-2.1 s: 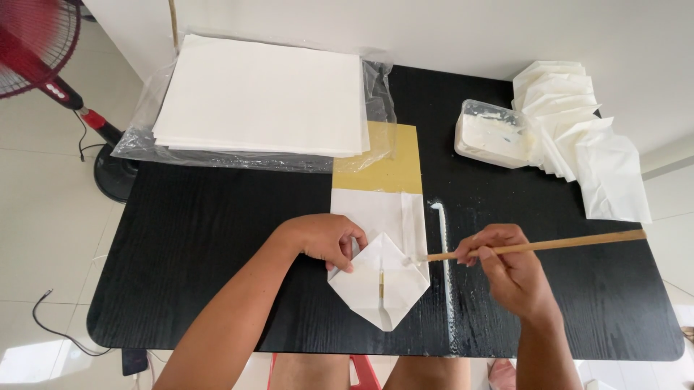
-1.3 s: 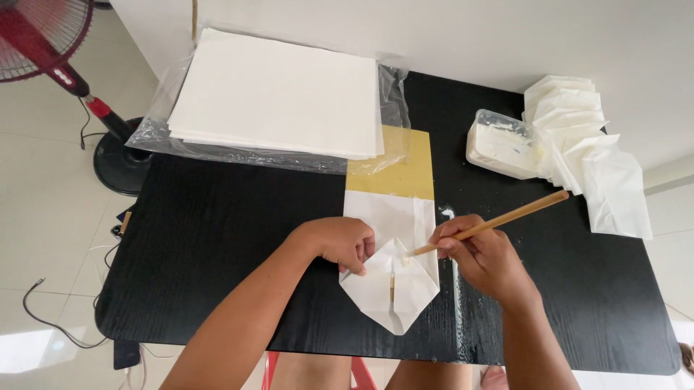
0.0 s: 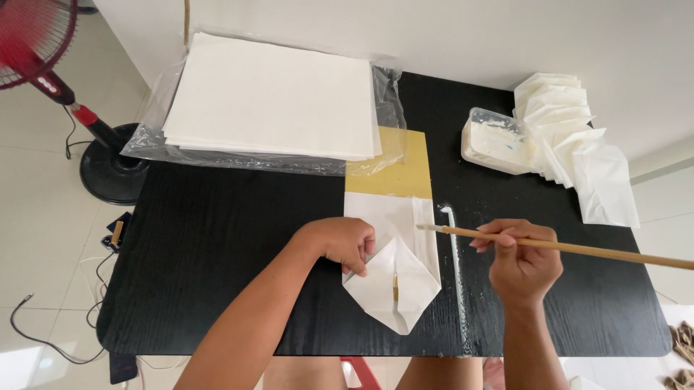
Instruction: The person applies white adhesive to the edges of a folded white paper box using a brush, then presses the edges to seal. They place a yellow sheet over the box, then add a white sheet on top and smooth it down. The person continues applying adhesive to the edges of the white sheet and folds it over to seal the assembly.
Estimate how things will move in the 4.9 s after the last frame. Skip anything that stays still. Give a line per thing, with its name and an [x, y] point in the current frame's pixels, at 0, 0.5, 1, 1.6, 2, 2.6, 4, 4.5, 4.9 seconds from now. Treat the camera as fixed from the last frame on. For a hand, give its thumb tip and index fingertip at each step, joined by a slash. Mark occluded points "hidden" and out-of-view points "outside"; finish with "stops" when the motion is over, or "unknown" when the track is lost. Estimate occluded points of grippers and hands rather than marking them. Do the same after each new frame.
long wooden glue brush: [564, 247] [502, 240] [598, 229] [577, 180] [557, 195] stops
folded white paper bag: [391, 258] [396, 260] [398, 258] [393, 246] [370, 236] [370, 235] [372, 228] stops
left hand: [360, 274]/[368, 256] [366, 276]/[377, 261] [369, 273]/[377, 260] [369, 264]/[367, 253] [345, 259]/[341, 247] [348, 259]/[349, 232] [363, 244]/[376, 200] [361, 242]/[364, 233] [363, 245]/[361, 236]
right hand: [507, 239]/[508, 234] [453, 244]/[458, 246] [546, 215]/[541, 213] [549, 164]/[552, 167] [475, 261]/[480, 255] [398, 260]/[394, 229] [392, 253]/[386, 216] [397, 252]/[391, 238] [398, 253]/[387, 235]

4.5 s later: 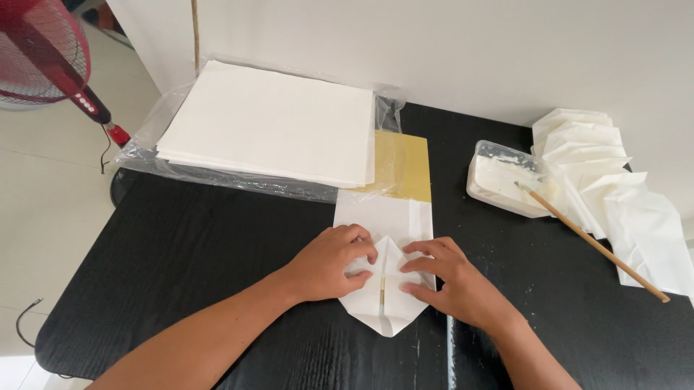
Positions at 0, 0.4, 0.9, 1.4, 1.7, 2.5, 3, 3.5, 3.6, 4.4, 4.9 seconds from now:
long wooden glue brush: [591, 242] [591, 242] [591, 242] [591, 242] [591, 242] [591, 242] [591, 242] [591, 242] [591, 242] [647, 235] [572, 236]
left hand: [368, 275]/[372, 266] [370, 279]/[370, 269] [368, 280]/[367, 261] [367, 292]/[378, 279] [364, 302]/[377, 284] [380, 289]/[377, 281] [376, 287]/[370, 282] [380, 292]/[377, 281] [388, 304]/[380, 283] [381, 339]/[409, 277] [363, 358]/[394, 266]
right hand: [406, 290]/[400, 274] [406, 291]/[397, 270] [407, 293]/[417, 285] [404, 290]/[392, 281] [411, 297]/[391, 281] [392, 294]/[391, 280] [406, 286]/[406, 279] [513, 260]/[560, 291] [527, 254]/[569, 286] [610, 210]/[603, 213] [546, 237]/[521, 241]

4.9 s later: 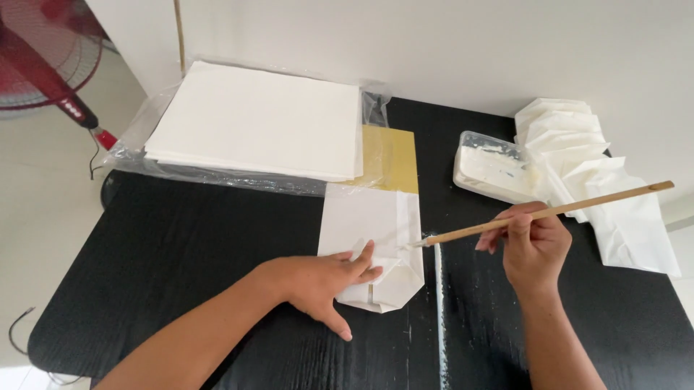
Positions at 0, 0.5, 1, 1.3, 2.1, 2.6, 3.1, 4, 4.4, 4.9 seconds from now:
long wooden glue brush: [542, 213] [507, 225] [488, 233] [476, 235] [500, 245] [462, 245] [506, 234] [482, 247] [504, 236] [470, 246]
left hand: [348, 340]/[378, 253] [355, 327]/[376, 229] [370, 323]/[390, 242] [367, 327]/[390, 246] stops
right hand: [519, 216]/[498, 222] [484, 236]/[470, 242] [462, 252]/[442, 254] [444, 257]/[428, 263] [451, 271]/[439, 273] [439, 266]/[425, 279] [465, 259]/[450, 262] [446, 269]/[431, 275] [478, 259]/[456, 264] [458, 263]/[439, 275]

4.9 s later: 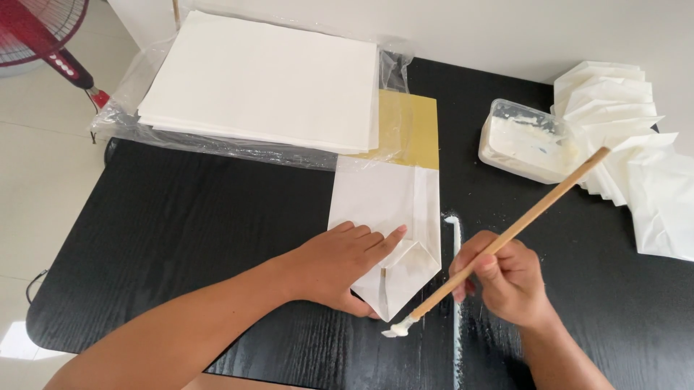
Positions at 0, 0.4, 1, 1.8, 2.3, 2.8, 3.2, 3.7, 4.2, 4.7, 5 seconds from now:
long wooden glue brush: [499, 242] [530, 247] [526, 249] [557, 233] [554, 233] [518, 242] [499, 250] [488, 250] [480, 249] [496, 253] [527, 242]
left hand: [376, 318]/[404, 232] [377, 321]/[405, 231] [376, 321]/[405, 234] [375, 320]/[404, 234] [376, 318]/[403, 232] [374, 318]/[402, 230] [374, 320]/[405, 226] [368, 324]/[407, 228] [357, 311]/[406, 230] [347, 293]/[401, 225] [347, 260]/[395, 218]
right hand: [483, 261]/[457, 270] [473, 269]/[458, 269] [480, 269]/[457, 268] [521, 255]/[490, 261] [498, 255]/[467, 260] [483, 268]/[458, 277] [464, 275]/[445, 280] [458, 275]/[437, 280] [455, 270]/[432, 275] [460, 274]/[438, 276] [488, 266]/[469, 266]

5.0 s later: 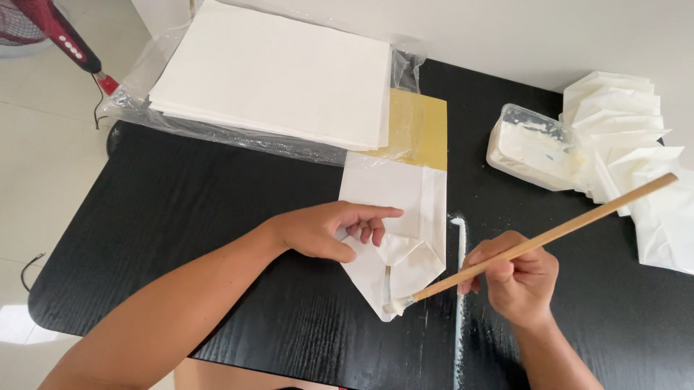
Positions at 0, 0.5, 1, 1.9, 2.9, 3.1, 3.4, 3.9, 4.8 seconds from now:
long wooden glue brush: [535, 243] [513, 263] [507, 267] [554, 282] [542, 266] [553, 260] [540, 278] [527, 254] [535, 253]
left hand: [352, 255]/[401, 215] [366, 239]/[397, 212] [367, 238]/[396, 218] [365, 327]/[410, 212] [382, 318]/[413, 218] [381, 314]/[415, 220] [381, 315]/[416, 221] [376, 316]/[433, 245] [381, 311]/[433, 245]
right hand: [495, 265]/[475, 264] [456, 280]/[446, 282] [449, 287]/[438, 272] [479, 297]/[474, 294] [473, 288]/[465, 284] [517, 265]/[499, 272] [442, 289]/[454, 285] [467, 269]/[459, 276] [471, 273]/[466, 280]

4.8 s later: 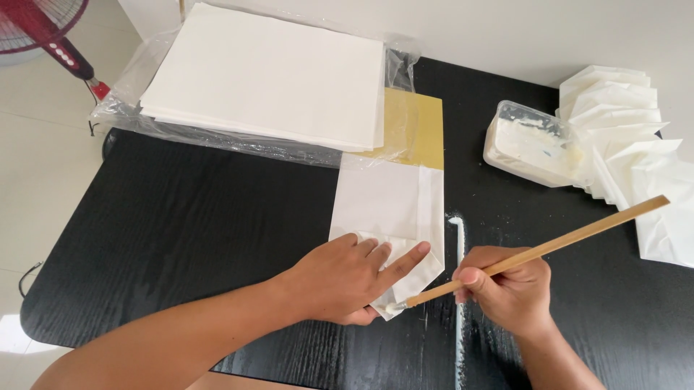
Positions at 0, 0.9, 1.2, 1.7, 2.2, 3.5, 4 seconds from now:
long wooden glue brush: [528, 255] [526, 256] [564, 260] [517, 254] [603, 266] [602, 223] [602, 223]
folded white paper bag: [387, 230] [387, 230] [387, 230] [388, 232] [387, 232] [378, 227] [365, 277]
yellow cardboard template: [403, 132] [403, 132] [403, 132] [403, 132] [403, 132] [403, 132] [394, 187]
left hand: [376, 315]/[427, 248] [378, 316]/[427, 248] [375, 318]/[422, 248] [375, 320]/[424, 250] [374, 317]/[423, 247] [374, 267]/[376, 258] [368, 367]/[371, 313]
right hand: [464, 276]/[460, 284] [463, 278]/[456, 284] [528, 265]/[513, 281] [465, 274]/[454, 280] [580, 261]/[568, 240] [446, 272]/[451, 265] [434, 233]/[436, 205]

